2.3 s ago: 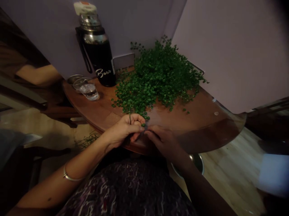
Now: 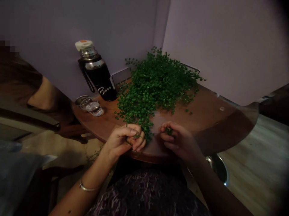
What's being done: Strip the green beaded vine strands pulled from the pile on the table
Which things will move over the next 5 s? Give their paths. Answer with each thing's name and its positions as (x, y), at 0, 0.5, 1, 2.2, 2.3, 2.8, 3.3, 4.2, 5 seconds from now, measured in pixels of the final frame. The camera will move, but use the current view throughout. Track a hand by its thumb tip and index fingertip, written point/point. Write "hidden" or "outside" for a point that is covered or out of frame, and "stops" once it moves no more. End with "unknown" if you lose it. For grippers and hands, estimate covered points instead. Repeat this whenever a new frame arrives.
green leafy vine strand: (141, 133) (141, 131) (141, 133) (131, 128) (129, 128) (145, 133) (154, 134) (151, 133) (150, 135)
left hand: (136, 132)/(131, 139) (134, 138)/(128, 142) (132, 141)/(131, 140) (130, 115)/(135, 117) (132, 114)/(136, 116) (148, 127)/(153, 127) (152, 134)/(155, 133) (148, 131)/(148, 131) (151, 130)/(148, 136)
right hand: (169, 125)/(167, 128) (145, 137)/(145, 140) (149, 135)/(150, 138) (145, 134)/(140, 127) (145, 133)/(139, 130) (149, 137)/(147, 138) (160, 128)/(162, 136) (160, 123)/(160, 127) (151, 131)/(152, 135)

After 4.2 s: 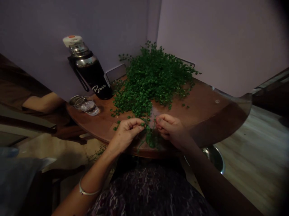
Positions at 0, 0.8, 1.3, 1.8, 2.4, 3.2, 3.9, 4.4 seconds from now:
green leafy vine strand: (149, 130) (148, 131) (146, 131) (146, 129) (142, 128) (147, 128) (135, 135) (142, 133)
left hand: (145, 127)/(145, 128) (148, 127)/(146, 132) (145, 127)/(141, 130) (146, 124)/(145, 128) (141, 122)/(138, 125) (144, 128)/(147, 126) (136, 126)/(136, 130) (146, 124)/(144, 128)
right hand: (157, 119)/(158, 123) (149, 127)/(150, 131) (164, 110)/(169, 113) (148, 125)/(148, 127) (165, 110)/(166, 110) (147, 126)/(145, 129) (173, 104)/(173, 107) (143, 124)/(145, 125)

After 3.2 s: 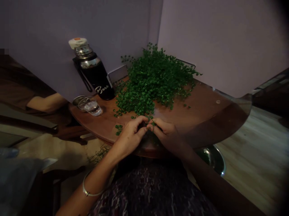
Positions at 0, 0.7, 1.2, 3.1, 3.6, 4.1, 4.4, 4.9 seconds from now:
green leafy vine strand: (150, 127) (139, 134) (145, 133) (134, 127) (130, 126) (135, 124) (133, 122) (145, 120)
left hand: (148, 128)/(150, 126) (139, 126)/(139, 130) (149, 124)/(147, 127) (131, 105)/(129, 106) (122, 106)/(123, 109) (138, 118)/(138, 124) (134, 113)/(132, 111) (144, 115)/(145, 120)
right hand: (150, 126)/(149, 129) (175, 104)/(176, 107) (146, 124)/(148, 125) unknown

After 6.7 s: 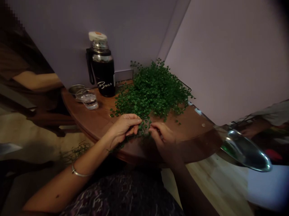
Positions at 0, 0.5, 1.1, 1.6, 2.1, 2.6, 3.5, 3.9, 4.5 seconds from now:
green leafy vine strand: (143, 128) (142, 129) (141, 133) (141, 129) (142, 129) (143, 127) (135, 129) (136, 128) (143, 129)
left hand: (143, 121)/(139, 124) (142, 122)/(140, 125) (144, 126)/(140, 130) (142, 125)/(136, 128) (143, 125)/(141, 130) (146, 125)/(139, 134) (135, 120)/(133, 124) (138, 119)/(138, 123) (145, 128)/(136, 137)
right hand: (154, 129)/(152, 125) (149, 129)/(145, 124) (145, 133)/(141, 133) (149, 131)/(142, 122) (151, 129)/(142, 124) (146, 130)/(142, 130) (172, 122)/(170, 121) (149, 133)/(147, 138) (142, 135)/(145, 145)

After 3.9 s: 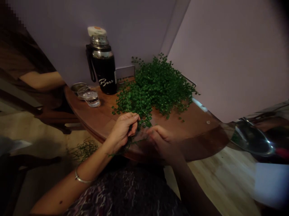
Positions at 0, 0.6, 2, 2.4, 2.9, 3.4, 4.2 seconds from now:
green leafy vine strand: (138, 125) (144, 126) (137, 128) (136, 128) (146, 125) (149, 128) (139, 121)
left hand: (140, 116)/(140, 120) (146, 125)/(137, 134) (137, 114)/(138, 117) (137, 113)/(139, 117) (147, 127)/(152, 121) (154, 134)/(152, 130) (148, 119)/(148, 114)
right hand: (151, 130)/(149, 135) (144, 133)/(147, 142) (141, 137)/(145, 145) (145, 133)/(148, 141) (145, 128)/(149, 134) (147, 131)/(152, 136) (165, 136)/(166, 140)

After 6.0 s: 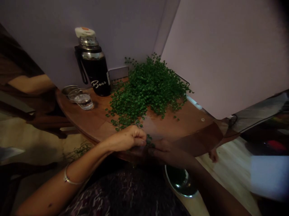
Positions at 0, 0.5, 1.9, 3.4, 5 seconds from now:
green leafy vine strand: (147, 142) (140, 138) (149, 130) (146, 128) (148, 122)
left hand: (147, 145)/(139, 148) (141, 142)/(133, 145) (149, 136)/(149, 139) (122, 138)/(127, 133) (135, 124)/(135, 125)
right hand: (150, 151)/(150, 159) (169, 161)/(178, 167) (153, 125)/(152, 129) (148, 122)/(144, 124) unknown

